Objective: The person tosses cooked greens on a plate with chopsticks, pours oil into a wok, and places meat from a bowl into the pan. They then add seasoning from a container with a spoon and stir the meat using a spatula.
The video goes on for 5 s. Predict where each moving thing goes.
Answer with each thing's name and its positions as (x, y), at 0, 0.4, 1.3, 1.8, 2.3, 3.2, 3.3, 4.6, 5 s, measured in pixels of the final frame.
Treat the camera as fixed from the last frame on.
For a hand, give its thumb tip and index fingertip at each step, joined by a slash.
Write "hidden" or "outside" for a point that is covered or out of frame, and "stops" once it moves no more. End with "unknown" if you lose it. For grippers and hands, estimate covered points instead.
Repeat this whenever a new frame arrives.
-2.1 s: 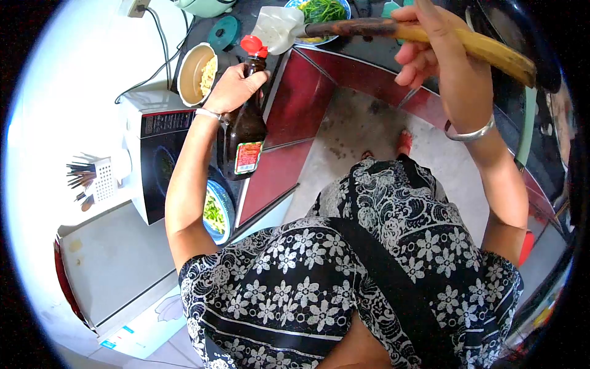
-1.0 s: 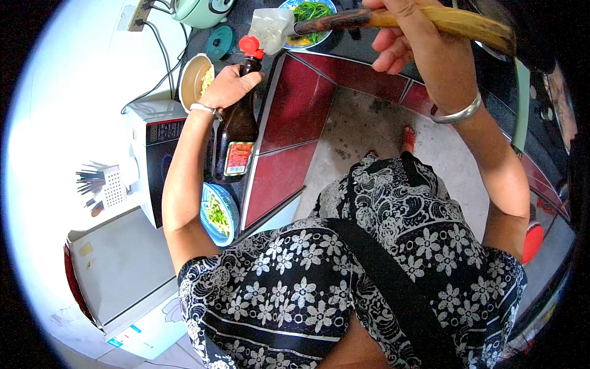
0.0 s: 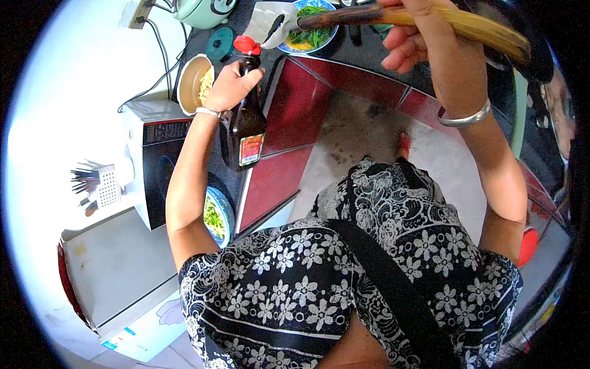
dark sauce bottle with red cap: (247, 118) (259, 94) (257, 135) (251, 138) (250, 139) (248, 138) (246, 137) (238, 143) (233, 147)
metal spatula with wooden handle: (378, 16) (378, 1) (399, 27) (393, 27) (392, 31) (387, 29) (386, 28) outside outside
left hand: (261, 72)/(253, 76) (270, 53)/(263, 57) (269, 109)/(261, 109) (259, 112)/(252, 114) (258, 113)/(251, 112) (255, 112)/(249, 112) (254, 111)/(248, 112) (245, 115)/(239, 113) (237, 121)/(230, 118)
right hand: outside/(391, 7) outside (446, 34)/(428, 35) (435, 37)/(421, 39) (433, 42)/(419, 42) (428, 40)/(416, 41) (428, 40)/(415, 41) outside outside

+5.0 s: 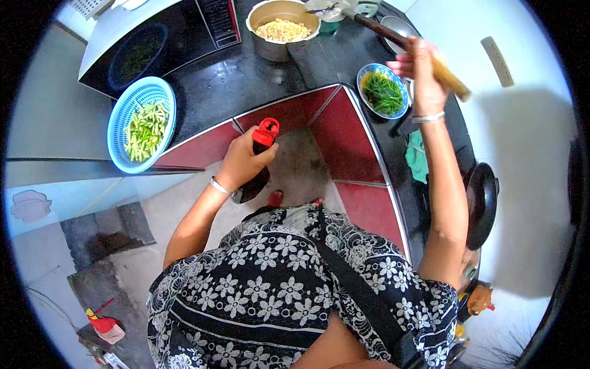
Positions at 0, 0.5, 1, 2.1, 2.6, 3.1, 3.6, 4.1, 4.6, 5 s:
dark sauce bottle with red cap: (257, 168) (243, 171) (246, 167) (367, 128) (406, 78) (387, 72) (387, 77) (383, 75) (392, 32) (392, 32)
metal spatula with wooden handle: (390, 35) (365, 40) (375, 44) (486, 201) (454, 174) (457, 194) (444, 176) (450, 175) (386, 163) (319, 90)
left hand: (275, 148)/(267, 140) (268, 148)/(261, 138) (272, 144)/(264, 134) (356, 100)/(354, 100) (411, 58)/(405, 56) (405, 62)/(394, 58) (399, 67)/(388, 63) (390, 63)/(381, 54) (353, 110)/(350, 110) (391, 158)/(390, 156)
right hand: (420, 44)/(407, 43) (361, 70)/(359, 57) (387, 56)/(381, 53) (514, 209)/(504, 209) (484, 186)/(472, 182) (493, 191)/(480, 192) (478, 180)/(469, 176) (464, 187)/(467, 176) (419, 201)/(422, 185) (448, 230)/(453, 224)

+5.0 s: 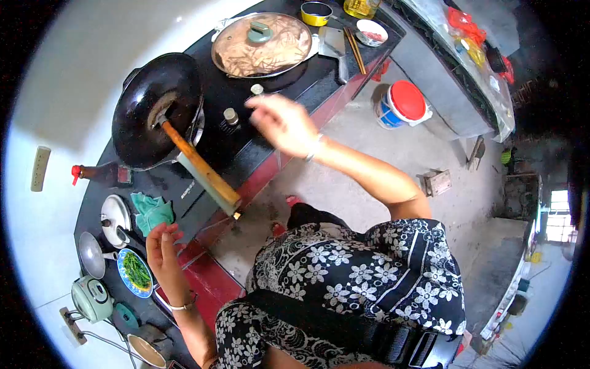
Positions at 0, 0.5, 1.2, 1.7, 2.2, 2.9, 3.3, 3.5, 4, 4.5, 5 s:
metal spatula with wooden handle: (192, 155) (192, 155) (192, 155) (192, 155) (131, 161) (82, 140) (102, 169) (99, 168) (96, 150) (93, 167) (107, 165)
small white bowl: (372, 33) (357, 44) (338, 54) (131, 237) (114, 275) (84, 229) (81, 175) (72, 170) (69, 176) (72, 172) (76, 158)
clump of raw pink meat: (372, 37) (356, 51) (330, 63) (125, 268) (115, 299) (84, 248) (77, 191) (70, 186) (67, 188) (67, 191) (57, 206)
left hand: (163, 236)/(165, 226) (120, 279)/(120, 271) (149, 265)/(147, 253) (122, 289)/(118, 266) (113, 292)/(110, 277) (77, 245)/(82, 233) (63, 192)/(70, 184) (56, 183)/(63, 177) (56, 192)/(60, 184) (58, 187)/(63, 181) (67, 162)/(57, 162)
right hand: (263, 115)/(256, 103) (357, 51)/(355, 56) (346, 77)/(340, 84) (143, 239)/(146, 232) (148, 174)/(125, 180) (88, 198)/(78, 204) (127, 195)/(111, 208) (121, 185)/(107, 196) (110, 187)/(109, 161) (118, 194)/(106, 199) (136, 177)/(126, 182)

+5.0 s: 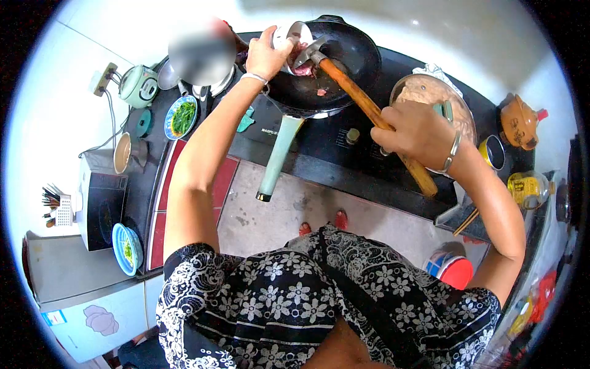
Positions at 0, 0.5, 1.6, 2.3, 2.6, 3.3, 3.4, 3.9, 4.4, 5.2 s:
metal spatula with wooden handle: (361, 100) (356, 88) (374, 120) (348, 104) (352, 104) (367, 106) stops
small white bowl: (295, 48) (287, 53) (250, 62) (224, 109) (228, 116) (260, 72) (254, 72) (241, 78) (257, 72) (469, 177)
pair of wooden chopsticks: (466, 221) (466, 221) (466, 221) (466, 221) (466, 221) (466, 221) (466, 221) (466, 221) (481, 201) (497, 172)
clump of raw pink meat: (301, 61) (325, 84) (316, 80) (324, 73) (326, 61) stops
left hand: (290, 42)/(273, 28) (279, 43)/(261, 39) (225, 61)/(229, 57) (207, 106)/(216, 92) (213, 108)/(224, 94) (250, 65)/(245, 57) (244, 65)/(238, 56) (240, 70)/(229, 62) (232, 79)/(231, 70) (422, 159)/(399, 149)
right hand: (393, 140)/(386, 134) (377, 125)/(374, 120) (390, 145)/(381, 140) (362, 131)/(350, 123) (371, 118)/(350, 104) (314, 57)/(313, 54) (319, 48)/(313, 47) (273, 97)/(272, 98) (368, 73)/(349, 59) (484, 173)/(485, 162)

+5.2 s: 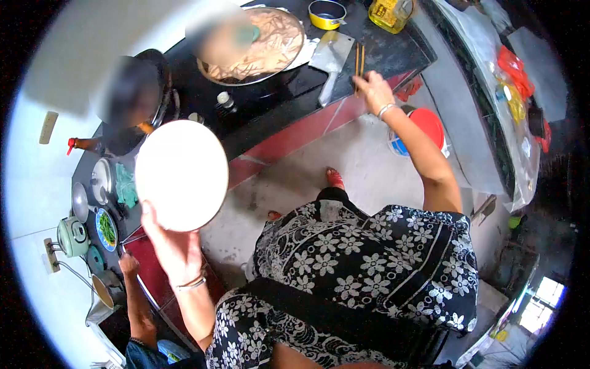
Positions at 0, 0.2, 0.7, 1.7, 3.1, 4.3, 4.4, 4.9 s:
small white bowl: (182, 174) (293, 44) (337, 60) (334, 91) hidden hidden hidden hidden
pair of wooden chopsticks: (360, 66) (337, 43) (366, 12) (164, 73) (94, 253) (107, 271) (101, 275) (88, 283)
left hand: (137, 201)/(155, 183) (224, 115)/(234, 112) (336, 65)/(327, 63) (306, 146)/(311, 143) (183, 319)/(183, 315) (184, 325)/(184, 320) stops
right hand: (354, 77)/(346, 65) (341, 76)/(336, 69) (400, 20)/(396, 12) outside (84, 230)/(90, 234) (113, 266)/(110, 268) (105, 265)/(103, 266) (82, 262)/(85, 261)

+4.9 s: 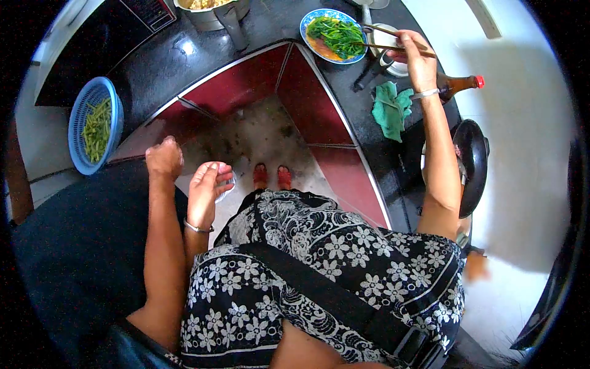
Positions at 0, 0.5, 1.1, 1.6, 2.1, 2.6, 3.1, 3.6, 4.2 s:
pair of wooden chopsticks: (396, 41) (386, 54) (403, 48) (381, 45) (355, 48) (399, 72) (392, 43) (395, 43) (371, 62)
left hand: (214, 164)/(223, 166) (231, 191)/(239, 192) (233, 181)/(240, 182) (229, 180)/(236, 181) (229, 180)/(237, 182) (232, 175)/(240, 177) (235, 173)/(244, 175) (232, 174)/(240, 176) (233, 171)/(240, 173)
right hand: (402, 35)/(393, 34) (385, 50)/(380, 50) (440, 60)/(424, 56) (392, 39)/(380, 39) (357, 61)/(357, 58) (417, 69)/(406, 70) (398, 40)/(392, 42) (401, 34)/(397, 39) (379, 66)/(378, 62)

